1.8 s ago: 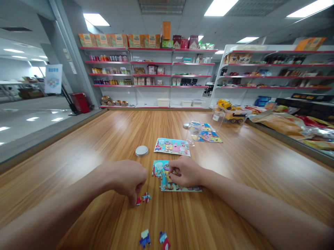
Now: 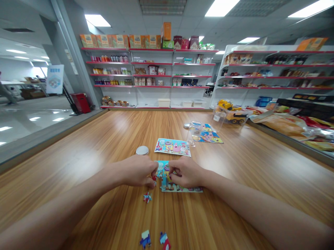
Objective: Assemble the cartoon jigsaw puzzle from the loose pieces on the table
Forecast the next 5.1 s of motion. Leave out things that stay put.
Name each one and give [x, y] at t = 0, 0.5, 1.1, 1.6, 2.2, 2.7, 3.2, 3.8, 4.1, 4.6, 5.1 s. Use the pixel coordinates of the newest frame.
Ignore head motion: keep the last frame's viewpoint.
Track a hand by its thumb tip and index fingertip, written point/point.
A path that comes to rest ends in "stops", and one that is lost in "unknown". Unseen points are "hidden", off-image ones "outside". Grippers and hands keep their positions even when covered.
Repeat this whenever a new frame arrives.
red jigsaw piece with pale edge: [154, 178] [155, 180] [153, 180] [153, 178] [154, 177] [155, 187] [157, 188] stops
left hand: [152, 187]/[151, 177] [149, 176]/[153, 171] [144, 180]/[156, 182] [152, 180]/[153, 174] [154, 168]/[155, 170] [153, 188]/[155, 185] [152, 192]/[156, 185] [156, 185]/[161, 189] [153, 189]/[163, 193] [144, 188]/[148, 192] [143, 199]/[147, 194]

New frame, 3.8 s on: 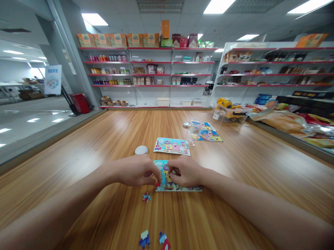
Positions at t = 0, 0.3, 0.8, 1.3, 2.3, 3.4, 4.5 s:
teal and red knobbed jigsaw piece: [147, 197] [147, 197] [147, 197] [146, 196] [153, 180] [137, 190] [137, 190]
red, white and blue jigsaw piece: [164, 241] [164, 241] [164, 241] [164, 241] [164, 241] [170, 245] [152, 211]
left hand: [155, 185]/[161, 188] [152, 188]/[163, 193] [144, 188]/[148, 192] [142, 199]/[147, 194] [148, 187]/[148, 179] outside/[160, 234] [149, 216]/[147, 207]

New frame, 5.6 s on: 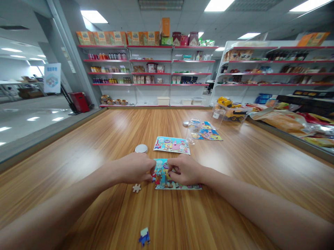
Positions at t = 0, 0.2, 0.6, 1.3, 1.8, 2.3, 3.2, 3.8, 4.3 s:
teal and red knobbed jigsaw piece: [137, 188] [137, 188] [137, 188] [137, 188] [137, 188] [135, 189] [142, 202] [151, 195] hidden
left hand: [151, 179]/[150, 175] [150, 175]/[151, 175] [150, 179]/[147, 183] [145, 179]/[148, 180] [150, 184]/[140, 181] [141, 189]/[134, 182] [138, 208]/[139, 197] [148, 198]/[142, 193] [153, 226]/[142, 213]

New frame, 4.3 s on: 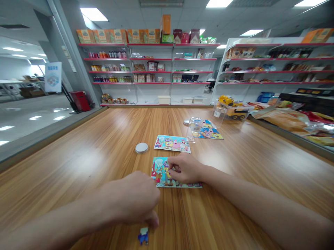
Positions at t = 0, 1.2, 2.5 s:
left hand: [154, 223]/[142, 210] [149, 192]/[156, 187] [167, 164]/[163, 169]

